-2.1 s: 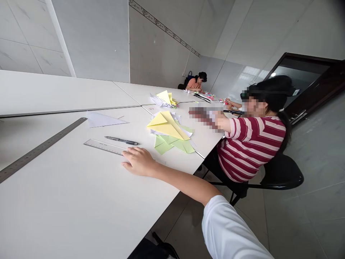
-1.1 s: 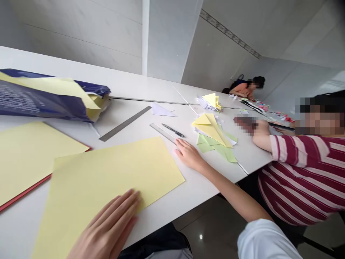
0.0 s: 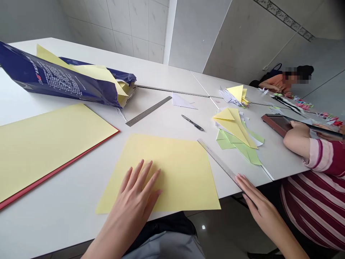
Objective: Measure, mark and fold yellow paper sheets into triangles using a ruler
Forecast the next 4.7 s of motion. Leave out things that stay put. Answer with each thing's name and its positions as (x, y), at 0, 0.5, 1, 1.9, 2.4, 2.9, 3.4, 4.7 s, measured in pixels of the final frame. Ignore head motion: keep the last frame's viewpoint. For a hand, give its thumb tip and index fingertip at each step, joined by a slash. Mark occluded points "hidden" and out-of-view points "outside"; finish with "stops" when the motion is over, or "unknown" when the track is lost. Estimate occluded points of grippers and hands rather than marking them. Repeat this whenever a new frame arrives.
yellow paper sheet: (162, 174) (183, 198) (184, 198) (178, 186) stops
clear plastic ruler: (220, 163) (190, 164) (181, 164) (179, 154) (178, 154) (178, 154) (178, 154) (179, 151)
left hand: (160, 193)/(163, 172) (175, 212)/(180, 189) (162, 206)/(173, 194) (161, 195)/(165, 159) (161, 193)/(161, 156) (160, 194)/(161, 155) (161, 194)/(161, 155) (160, 189)/(163, 153)
right hand: (243, 197)/(235, 179) (215, 182)/(207, 166) (205, 175)/(194, 164) (201, 166)/(188, 157) (200, 167)/(188, 156) (200, 167)/(189, 155) (199, 167)/(189, 155) (202, 160)/(199, 150)

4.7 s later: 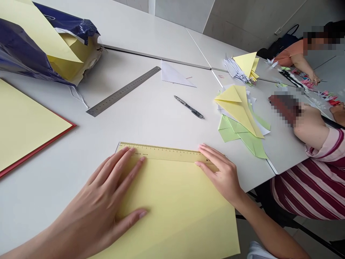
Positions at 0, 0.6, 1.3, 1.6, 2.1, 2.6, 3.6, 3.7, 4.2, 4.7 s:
gray and black pen: (189, 107) (189, 107) (189, 107) (186, 107) (202, 115) (211, 133) (214, 133) (212, 133) stops
left hand: (145, 210)/(145, 161) (145, 208)/(145, 160) (150, 201)/(152, 160) (153, 196)/(155, 159) (152, 199)/(154, 160) (154, 203)/(154, 161) (153, 198)/(155, 158) stops
right hand: (200, 162)/(198, 149) (202, 161)/(198, 152) (203, 159)/(197, 156) (189, 111)/(187, 96) (200, 109)/(186, 103) (198, 130)/(195, 129) (186, 137)/(201, 146) stops

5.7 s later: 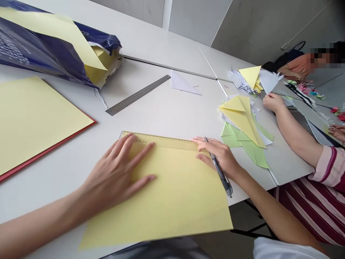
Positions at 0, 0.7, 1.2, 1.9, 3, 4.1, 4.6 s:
yellow paper sheet: (164, 183) (156, 182) (160, 184) (148, 202) (77, 245) (117, 187) (117, 187)
clear plastic ruler: (166, 142) (157, 153) (157, 165) (149, 196) (170, 165) (165, 157) (167, 159)
gray and black pen: (219, 169) (209, 194) (215, 198) outside (202, 210) (189, 195) (195, 195)
left hand: (153, 174)/(154, 142) (145, 233)/(143, 196) (158, 207)/(137, 185) (128, 195)/(111, 169) (125, 178)/(137, 153) (134, 173)/(133, 141) (135, 173)/(132, 142)
right hand: (196, 154)/(196, 154) (192, 176)/(186, 178) (198, 187)/(203, 187) (182, 249)/(179, 245) (196, 188)/(191, 181) (186, 174)/(183, 182) (190, 176)/(193, 185)

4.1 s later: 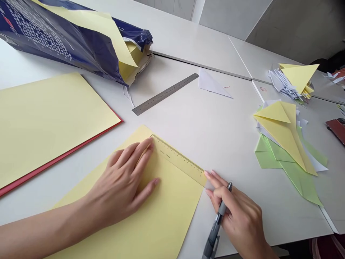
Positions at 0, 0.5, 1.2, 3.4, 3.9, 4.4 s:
gray and black pen: (218, 222) (224, 222) (227, 221) (238, 232) stops
right hand: (213, 191)/(209, 201) (217, 194)/(222, 209) (218, 196)/(227, 211) (230, 202)/(236, 218) stops

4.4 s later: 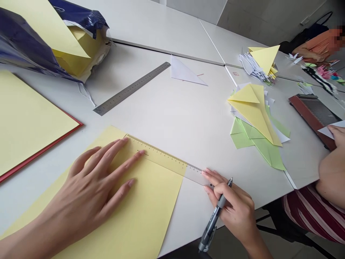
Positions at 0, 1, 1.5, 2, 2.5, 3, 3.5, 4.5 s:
clear plastic ruler: (175, 165) (176, 165) (176, 167) (177, 170) (178, 174) stops
gray and black pen: (216, 215) (217, 214) (216, 215) (222, 212) (191, 116) (150, 117) (150, 118) (162, 119)
right hand: (209, 189)/(214, 202) (210, 189)/(215, 202) (209, 190)/(215, 203) (209, 195)/(214, 208) (152, 122)/(157, 132) (117, 129)/(138, 137) (118, 130)/(138, 137) (124, 109)/(128, 118)

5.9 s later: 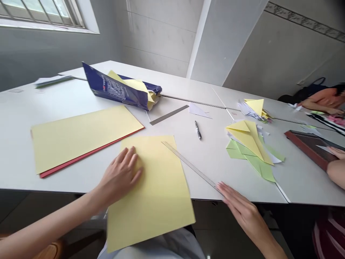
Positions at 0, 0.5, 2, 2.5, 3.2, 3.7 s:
yellow paper sheet: (150, 183) (176, 158) (168, 153) stops
clear plastic ruler: (193, 168) (176, 165) (164, 166) (165, 167) stops
left hand: (141, 167)/(138, 157) (160, 166)/(156, 158) (143, 166)/(143, 150) (143, 168)/(144, 150) (141, 167)/(143, 152) (150, 167)/(141, 152)
right hand: (226, 201)/(219, 186) (213, 186)/(205, 176) (205, 184)/(191, 177) (204, 185)/(192, 176) (208, 177)/(201, 165) (207, 177)/(200, 163)

